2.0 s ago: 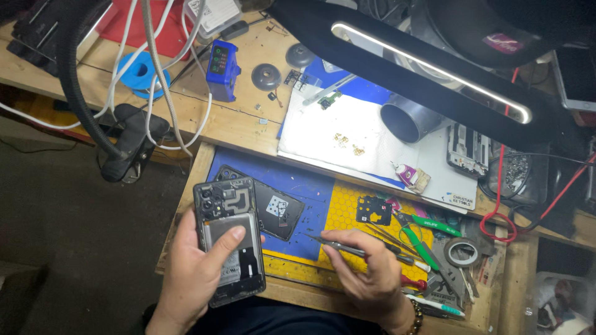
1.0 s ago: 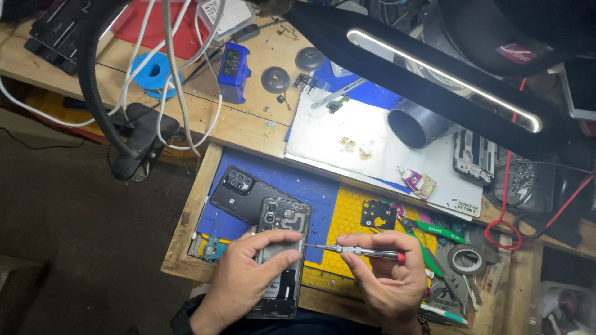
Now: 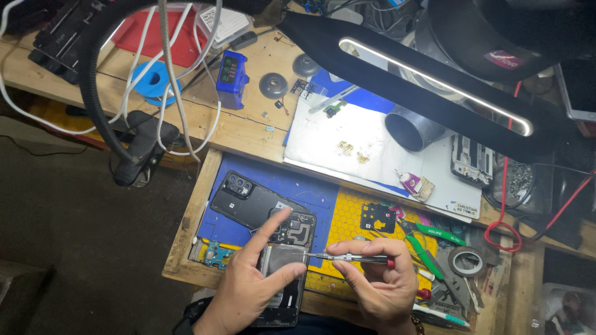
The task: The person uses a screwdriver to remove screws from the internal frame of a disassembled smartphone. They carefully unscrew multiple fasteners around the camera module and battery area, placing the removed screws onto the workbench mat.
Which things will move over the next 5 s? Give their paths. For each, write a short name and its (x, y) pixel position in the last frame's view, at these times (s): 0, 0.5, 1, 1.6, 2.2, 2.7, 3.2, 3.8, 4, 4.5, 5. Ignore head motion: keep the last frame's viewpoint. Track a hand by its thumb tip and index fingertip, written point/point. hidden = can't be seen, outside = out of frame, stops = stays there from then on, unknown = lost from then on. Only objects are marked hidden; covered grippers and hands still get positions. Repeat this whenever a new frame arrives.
black smartphone with exposed internals: (284, 268) (292, 273) (291, 274) (293, 277) stops
silver precision screwdriver with red cap: (352, 258) (336, 256) (335, 248) (334, 243) (345, 245) (347, 244) (349, 244) (346, 239) (343, 243) (340, 244) (337, 243)
left hand: (299, 267)/(288, 213) (290, 265)/(284, 221) (291, 267)/(284, 222) (292, 269)/(286, 223) (296, 273)/(288, 226) (298, 273)/(290, 225) (300, 271)/(293, 223) (296, 273)/(288, 225) stops
right hand: (342, 265)/(365, 248) (321, 261)/(355, 253) (320, 253)/(348, 245) (322, 253)/(337, 237) (323, 251)/(337, 228) (323, 251)/(335, 228) (322, 245)/(341, 219) (323, 245)/(342, 213) (322, 245)/(339, 216) (322, 244)/(335, 212) (320, 246)/(334, 225)

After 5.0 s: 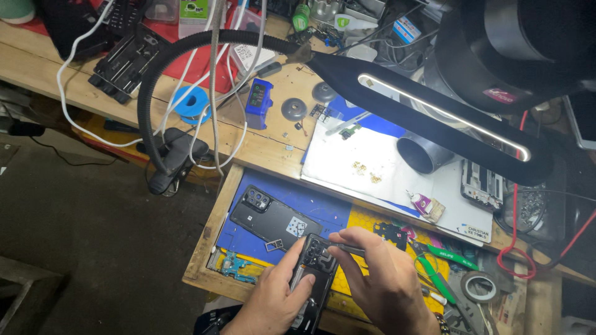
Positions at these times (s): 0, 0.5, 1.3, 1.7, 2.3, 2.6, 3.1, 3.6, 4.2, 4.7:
black smartphone with exposed internals: (309, 284) (290, 266) (227, 219) (238, 235) (303, 256) (295, 209) (242, 237) (261, 257) (234, 241) (208, 245)
silver precision screwdriver with red cap: (349, 248) (409, 237) (323, 252) (351, 232) (361, 249) (354, 237) (372, 249) (375, 263) (335, 233) (290, 231)
left hand: (311, 279)/(306, 236) (286, 270)/(281, 228) (225, 225)/(222, 182) (234, 242)/(229, 197) (274, 238)/(283, 208) (273, 208)/(278, 176) (233, 209)/(245, 191) (258, 224)/(274, 220) (231, 212)/(238, 198) (200, 214)/(216, 193)
right hand: (333, 251)/(346, 232) (399, 237)/(426, 220) (306, 258)/(319, 235) (344, 235)/(362, 209) (338, 256)/(335, 235) (327, 244)/(328, 226) (375, 236)/(356, 241) (376, 263)/(362, 253) (328, 238)/(343, 217) (279, 237)/(282, 219)

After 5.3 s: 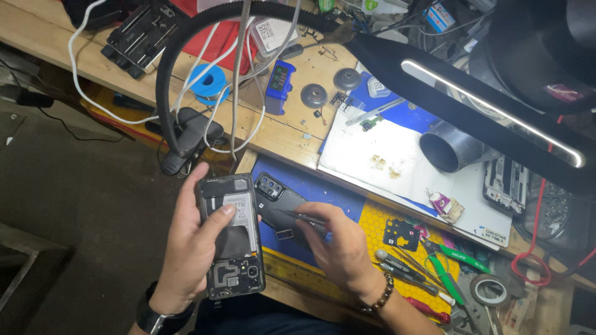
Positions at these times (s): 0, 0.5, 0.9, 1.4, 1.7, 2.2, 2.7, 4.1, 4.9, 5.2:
black smartphone with exposed internals: (230, 236) (298, 256) (319, 264) (320, 263) (321, 263) (322, 264) (322, 267) (312, 281) stops
silver precision screwdriver with red cap: (309, 219) (382, 227) (388, 236) (385, 240) (390, 240) (387, 242) (380, 255) (358, 258) (365, 257) (368, 256)
left hand: (228, 208)/(213, 169) (310, 232)/(314, 219) (331, 233)/(338, 232) (332, 235)/(336, 237) (332, 234)/(337, 236) (339, 242)/(341, 231) (332, 242)/(323, 199) (320, 253)/(315, 218) (322, 258)/(319, 223) (324, 256)/(320, 222)
right hand: (300, 224)/(307, 207) (376, 235)/(393, 215) (387, 243)/(403, 226) (386, 249)/(402, 231) (388, 248)/(406, 233) (387, 250)/(402, 239) (374, 259)/(399, 259) (348, 266)/(361, 245) (350, 259)/(365, 241) (352, 259)/(364, 242)

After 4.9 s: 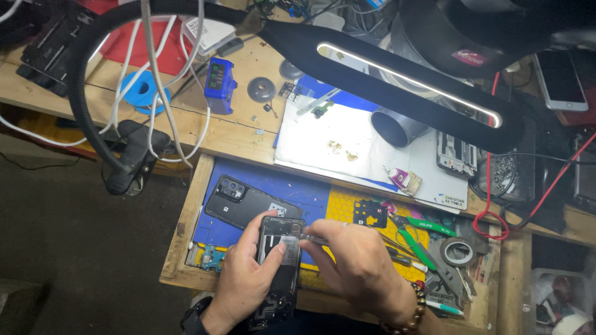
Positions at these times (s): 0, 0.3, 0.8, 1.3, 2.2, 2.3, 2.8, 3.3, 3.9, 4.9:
black smartphone with exposed internals: (277, 273) (277, 272) (277, 273) (261, 261) (213, 238) (212, 240) (211, 236) (279, 254) (286, 257) (292, 256)
silver precision screwdriver with red cap: (317, 239) (318, 237) (317, 241) (356, 232) (305, 245) (299, 245) (304, 243) (362, 236) (355, 240) (361, 240)
left hand: (282, 247)/(276, 213) (284, 245)/(278, 212) (282, 245)/(278, 212) (260, 228)/(259, 203) (212, 207)/(220, 170) (210, 208)/(218, 170) (210, 208)/(214, 181) (292, 236)/(301, 225) (300, 236)/(304, 234) (298, 238)/(277, 192)
right hand: (304, 243)/(313, 223) (304, 243)/(310, 224) (303, 245)/(311, 224) (342, 234)/(360, 214) (291, 247)/(301, 229) (285, 250)/(294, 231) (292, 247)/(303, 230) (357, 242)/(379, 221) (350, 245)/(370, 223) (348, 243)/(373, 227)

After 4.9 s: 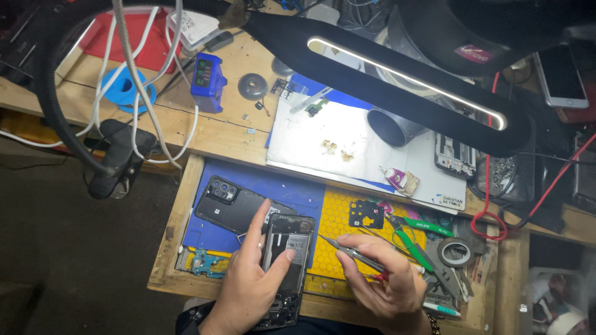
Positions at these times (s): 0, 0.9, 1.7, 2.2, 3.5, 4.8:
black smartphone with exposed internals: (282, 270) (290, 272) (291, 275) (291, 278) (287, 278) (168, 240)
silver precision screwdriver with red cap: (356, 255) (339, 248) (355, 248) (355, 251) (346, 250) (271, 244)
left hand: (289, 250)/(267, 201) (295, 254)/(283, 211) (296, 257)/(286, 217) (297, 260)/(288, 219) (292, 260)/(284, 218) (156, 208)/(174, 176)
right hand: (341, 256)/(368, 241) (337, 258)/(352, 245) (342, 253)/(354, 234) (339, 252)/(355, 232) (335, 254)/(351, 235) (259, 249)/(265, 231)

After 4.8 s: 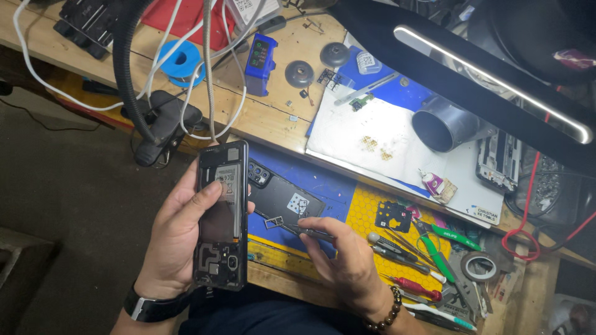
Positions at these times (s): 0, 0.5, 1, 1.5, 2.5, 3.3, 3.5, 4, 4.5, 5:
black smartphone with exposed internals: (222, 216) (232, 215) (292, 245) (303, 243) (311, 248) (315, 256) (317, 256) (316, 258) (318, 262) (318, 264)
silver precision screwdriver with red cap: (317, 234) (331, 229) (373, 226) (373, 230) (394, 234) (397, 230) (395, 226) (392, 229) stops
left hand: (216, 183)/(232, 154) (232, 190)/(217, 140) (305, 229)/(312, 220) (318, 230)/(322, 229) (317, 233)/(296, 176) (321, 243)/(311, 198) (321, 244)/(311, 202) (320, 249)/(310, 204) (322, 252)/(312, 207) (324, 253)/(313, 211)
right hand: (302, 237)/(313, 219) (321, 234)/(335, 216) (370, 230)/(390, 210) (369, 235)/(388, 215) (375, 230)/(403, 221) (376, 236)/(396, 214) (376, 233)/(399, 210) (371, 231)/(393, 214) (374, 233)/(396, 212) (376, 233)/(399, 214)

